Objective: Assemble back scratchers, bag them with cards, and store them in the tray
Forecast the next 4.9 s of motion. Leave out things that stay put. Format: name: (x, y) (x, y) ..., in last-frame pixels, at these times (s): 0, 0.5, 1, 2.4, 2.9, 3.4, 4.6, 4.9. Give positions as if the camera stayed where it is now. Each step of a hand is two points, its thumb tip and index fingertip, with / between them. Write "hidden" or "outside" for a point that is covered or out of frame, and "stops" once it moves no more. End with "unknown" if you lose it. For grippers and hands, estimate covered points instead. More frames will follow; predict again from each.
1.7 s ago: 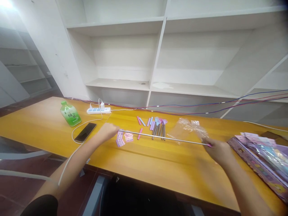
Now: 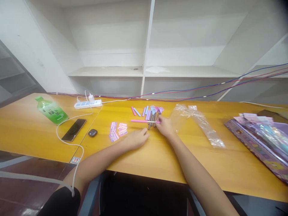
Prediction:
pink telescopic back scratcher: (146, 122) (149, 127) (146, 120) (141, 119) (144, 121) (143, 116) (150, 118) (151, 118)
clear plastic bag: (178, 118) (178, 118) (178, 114) (194, 98) (165, 102) (144, 106) (143, 117) (141, 122)
left hand: (145, 138)/(146, 138) (144, 130)/(144, 127) (141, 126)/(141, 128) (140, 125)/(141, 119) (147, 129)/(148, 125) (143, 125)/(142, 130) (142, 124)/(141, 130) (141, 123)/(141, 130)
right hand: (157, 122)/(159, 123) (156, 122)/(157, 122) (168, 120)/(177, 118) (187, 109)/(183, 108) (160, 116)/(159, 114) (149, 121)/(147, 125) (142, 126)/(145, 118) (143, 126)/(145, 116)

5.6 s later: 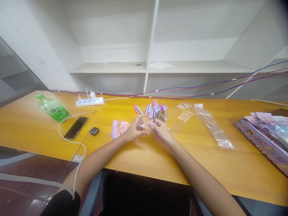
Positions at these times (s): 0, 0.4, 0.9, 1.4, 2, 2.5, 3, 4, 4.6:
pink telescopic back scratcher: (155, 120) (153, 123) (156, 117) (153, 120) (153, 121) (148, 122) (140, 116) (138, 118) (140, 119)
clear plastic bag: (146, 124) (140, 123) (131, 113) (134, 114) (137, 114) (137, 116) (125, 110) (130, 113) (136, 118)
left hand: (150, 134)/(147, 117) (148, 130)/(147, 120) (136, 115)/(133, 108) (138, 117)/(136, 110) (139, 118)/(138, 111) (143, 122)/(142, 118) (131, 111)/(128, 110) (143, 122)/(140, 117) (152, 133)/(150, 128)
right hand: (149, 122)/(151, 125) (146, 124)/(147, 125) (158, 118)/(153, 116) (155, 121)/(151, 122) (155, 122)/(152, 126) (149, 124)/(149, 121) (150, 124)/(151, 122) (146, 129)/(149, 127) (148, 125)/(147, 125)

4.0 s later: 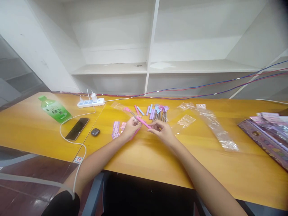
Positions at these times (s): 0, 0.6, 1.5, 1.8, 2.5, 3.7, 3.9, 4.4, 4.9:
pink telescopic back scratcher: (139, 119) (140, 120) (139, 122) (139, 119) (141, 116) (146, 115) (148, 116) (157, 125) (151, 128)
clear plastic bag: (130, 114) (137, 119) (136, 118) (136, 116) (140, 114) (145, 112) (147, 113) (156, 121) (150, 125)
left hand: (144, 123)/(141, 118) (153, 134)/(151, 129) (143, 123)/(142, 125) (145, 125)/(144, 125) (148, 128)/(148, 125) (150, 132)/(150, 129) (150, 133)/(151, 129) (141, 128)/(143, 124) (131, 139)/(131, 129)
right hand: (147, 130)/(150, 128) (149, 126)/(148, 126) (147, 129)/(146, 130) (147, 129)/(147, 130) (147, 128)/(147, 129) (150, 129)/(155, 130) (152, 124)/(153, 126) (156, 118)/(158, 124) (150, 123)/(153, 127)

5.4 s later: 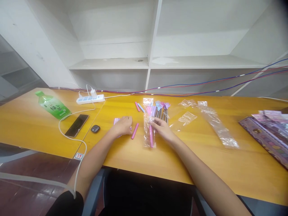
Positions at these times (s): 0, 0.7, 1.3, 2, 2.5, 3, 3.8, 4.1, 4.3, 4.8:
pink telescopic back scratcher: (150, 127) (145, 132) (141, 141) (139, 145) (140, 149) (138, 151) stops
clear plastic bag: (149, 124) (144, 130) (140, 138) (138, 145) (138, 147) (137, 149) stops
pink printed card: hidden (143, 123) (145, 123) (146, 123) (151, 117) (155, 115) (153, 116) (150, 118) (149, 120) (147, 122)
left hand: (130, 132)/(132, 124) (145, 120)/(144, 122) (147, 121)/(149, 125) (145, 121)/(146, 121) (146, 126)/(149, 119) (148, 127)/(152, 117) (150, 129)/(153, 119) stops
right hand: (149, 122)/(151, 125) (144, 128)/(147, 126) (147, 128)/(145, 121) (149, 126)/(149, 127) (154, 121)/(154, 124) (156, 117)/(159, 116) (154, 118)/(156, 114) (154, 120)/(150, 116) (153, 120)/(151, 116) (153, 122)/(150, 120)

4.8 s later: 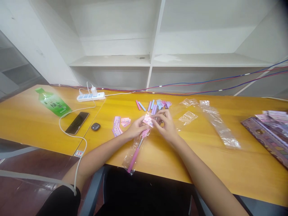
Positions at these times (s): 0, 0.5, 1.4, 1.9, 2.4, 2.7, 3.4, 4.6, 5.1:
pink telescopic back scratcher: (138, 150) (137, 150) (138, 149) (139, 149) (139, 150) (139, 151) (138, 150) (163, 136) hidden
clear plastic bag: (136, 148) (137, 148) (137, 148) (138, 148) (138, 148) (137, 149) (137, 148) (160, 134) hidden
pink printed card: (148, 121) (150, 120) (150, 121) (147, 121) (148, 121) (147, 121) (145, 120) (151, 115) hidden
left hand: (152, 127)/(153, 118) (151, 126)/(153, 118) (152, 126)/(153, 121) (152, 125)/(151, 122) (153, 126)/(151, 122) (152, 126)/(151, 122) (150, 122)/(147, 122) (141, 116)/(145, 119) (145, 121)/(151, 125)
right hand: (154, 121)/(151, 118) (157, 117)/(154, 118) (157, 116)/(156, 111) (152, 121)/(150, 122) (154, 122)/(151, 124) (151, 123)/(149, 122) (151, 124)/(146, 121) (168, 145)/(165, 136) unknown

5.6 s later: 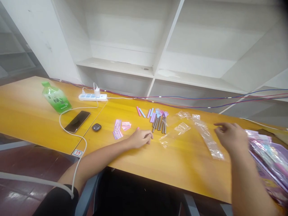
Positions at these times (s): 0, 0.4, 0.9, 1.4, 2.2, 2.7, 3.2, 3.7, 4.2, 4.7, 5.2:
light blue handle grip: (152, 112) (152, 112) (148, 113) (148, 111) (148, 129) (149, 131) (148, 125) (147, 125) (145, 123) (142, 121) (139, 129)
blue-claw metal scratcher rod: hidden hidden hidden hidden (158, 118) (159, 119) (162, 117) (168, 115) (166, 117) (163, 116) (159, 126)
left hand: (150, 135)/(152, 140) (150, 138)/(152, 142) (149, 139)/(152, 142) (144, 124)/(146, 123) (150, 130)/(147, 133) (151, 132)/(148, 136) (147, 127)/(149, 129) (148, 127)/(150, 126) (145, 125)/(148, 123) (141, 123)/(146, 120) (136, 116)/(140, 120)
right hand: (215, 126)/(212, 124) (153, 111)/(154, 111) (149, 110)/(153, 113) (147, 111)/(148, 115) (154, 122)/(158, 123) (157, 123)/(160, 122) (159, 120)/(160, 123) (167, 113)/(164, 118) (163, 116)/(159, 118) (171, 112)/(165, 113) (171, 116)/(168, 122)

